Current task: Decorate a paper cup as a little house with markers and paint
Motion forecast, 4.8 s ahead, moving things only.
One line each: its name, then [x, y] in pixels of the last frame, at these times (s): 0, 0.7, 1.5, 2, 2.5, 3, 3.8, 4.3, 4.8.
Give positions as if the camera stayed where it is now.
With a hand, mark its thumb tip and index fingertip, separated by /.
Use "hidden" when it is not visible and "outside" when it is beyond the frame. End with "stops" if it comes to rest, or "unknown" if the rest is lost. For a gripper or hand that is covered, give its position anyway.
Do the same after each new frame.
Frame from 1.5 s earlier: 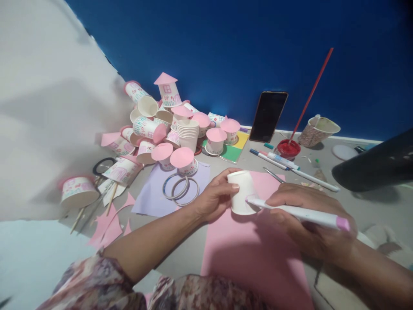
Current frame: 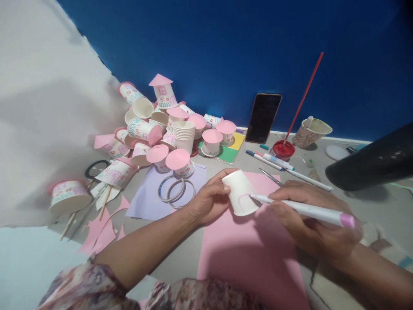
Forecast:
right hand: [273, 198]/[267, 205] [280, 195]/[275, 208] [278, 194]/[274, 207] [280, 196]/[277, 210] [273, 202]/[267, 213] [279, 196]/[274, 205] [281, 195]/[277, 207] [280, 197]/[275, 208] [276, 200]/[273, 211]

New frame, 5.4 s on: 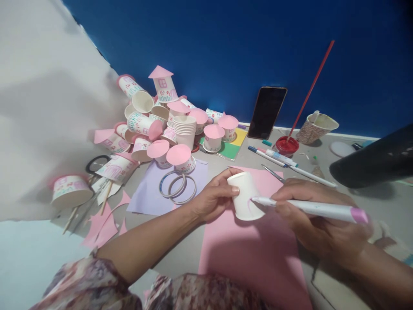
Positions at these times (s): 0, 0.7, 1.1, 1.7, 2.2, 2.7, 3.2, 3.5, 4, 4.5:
white marker with pink end: [310, 208] [312, 208] [309, 210] [306, 217] [306, 218] [306, 215] [324, 191] [313, 199] [312, 199] [301, 215]
left hand: [243, 192]/[243, 176] [245, 193]/[242, 176] [245, 194]/[242, 179] [244, 192]/[241, 179] [244, 191]/[241, 179] [245, 190]/[241, 178] [239, 187]/[244, 176] [235, 185]/[243, 174] [236, 187]/[244, 176] [240, 190]/[244, 180]
right hand: [277, 198]/[272, 208] [276, 198]/[272, 209] [276, 200]/[272, 212] [275, 212]/[272, 223] [271, 213]/[270, 225] [276, 211]/[274, 224] [287, 188]/[286, 197] [282, 195]/[280, 205] [281, 197]/[278, 207] [270, 210]/[271, 220]

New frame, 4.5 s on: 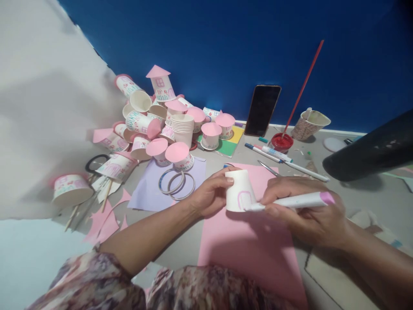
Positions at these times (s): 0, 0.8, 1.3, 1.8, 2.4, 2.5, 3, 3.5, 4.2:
white marker with pink end: [290, 203] [296, 191] [293, 201] [292, 198] [292, 199] [290, 202] [299, 192] [295, 196] [293, 192]
right hand: [263, 200]/[264, 209] [269, 193]/[268, 201] [265, 197]/[265, 208] [264, 196]/[264, 206] [264, 199]/[263, 207] [264, 201]/[263, 210] [268, 193]/[267, 200] stops

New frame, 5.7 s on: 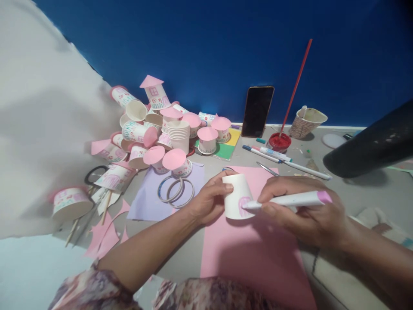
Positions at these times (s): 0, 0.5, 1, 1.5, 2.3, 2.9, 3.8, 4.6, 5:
white paper cup with pink door drawing: [238, 196] [235, 188] [231, 177] [231, 179] [233, 183] [235, 182] [238, 188] [240, 193] [240, 193]
white marker with pink end: [288, 201] [284, 165] [273, 165] [292, 176] [288, 184] [288, 182] [294, 175] [286, 187] [285, 187]
left hand: [236, 187]/[238, 179] [226, 180]/[238, 166] [230, 191]/[229, 157] [242, 203]/[233, 162] [244, 208]/[236, 165] [245, 208]/[236, 165] [249, 216]/[241, 169] [248, 221]/[245, 173] [247, 222]/[245, 174]
right hand: [262, 202]/[262, 211] [266, 163]/[260, 155] [260, 166]/[255, 158] [266, 178]/[264, 182] [262, 188]/[260, 193] [263, 185]/[263, 188] [270, 175]/[269, 182] [262, 186]/[263, 194] [262, 186]/[262, 195]

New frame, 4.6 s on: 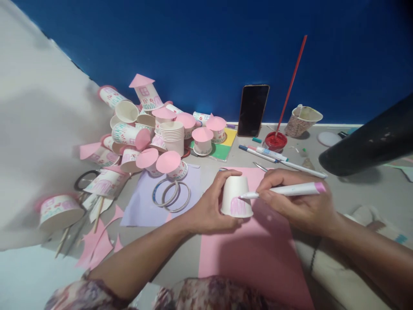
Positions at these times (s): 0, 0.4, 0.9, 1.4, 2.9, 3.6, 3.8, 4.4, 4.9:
white paper cup with pink door drawing: [236, 196] [236, 197] [236, 195] [236, 193] [230, 189] [227, 180] [225, 180] [227, 182] [232, 188]
white marker with pink end: [283, 191] [281, 191] [286, 190] [288, 191] [251, 172] [255, 177] [254, 177] [253, 175] [257, 173]
left hand: [245, 225]/[241, 176] [245, 227]/[242, 176] [247, 227]/[240, 176] [249, 226]/[239, 175] [239, 208]/[230, 166] [215, 165]/[220, 166] [210, 160]/[220, 165] [213, 161]/[223, 166] [226, 178]/[232, 169]
right hand: [259, 190]/[260, 199] [259, 191]/[258, 199] [261, 189]/[261, 197] [262, 190]/[263, 200] [255, 189]/[250, 184] [257, 188]/[252, 186] [257, 189]/[252, 187] [261, 185]/[251, 186] [260, 179]/[255, 180]

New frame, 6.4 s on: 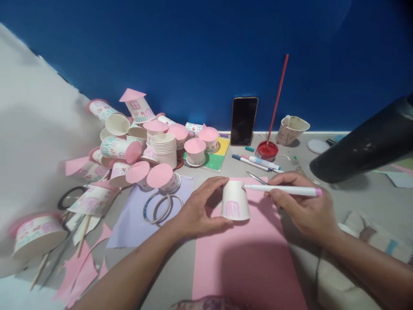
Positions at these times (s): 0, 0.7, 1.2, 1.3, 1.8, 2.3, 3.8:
white marker with pink end: [284, 189] [281, 197] [283, 197] [282, 197] [281, 197] stops
right hand: [269, 189]/[267, 187] [267, 193]/[266, 196] [268, 193]/[267, 197] [268, 193]/[267, 198] [268, 194]/[265, 198] [268, 195]/[265, 201] [269, 191]/[266, 196]

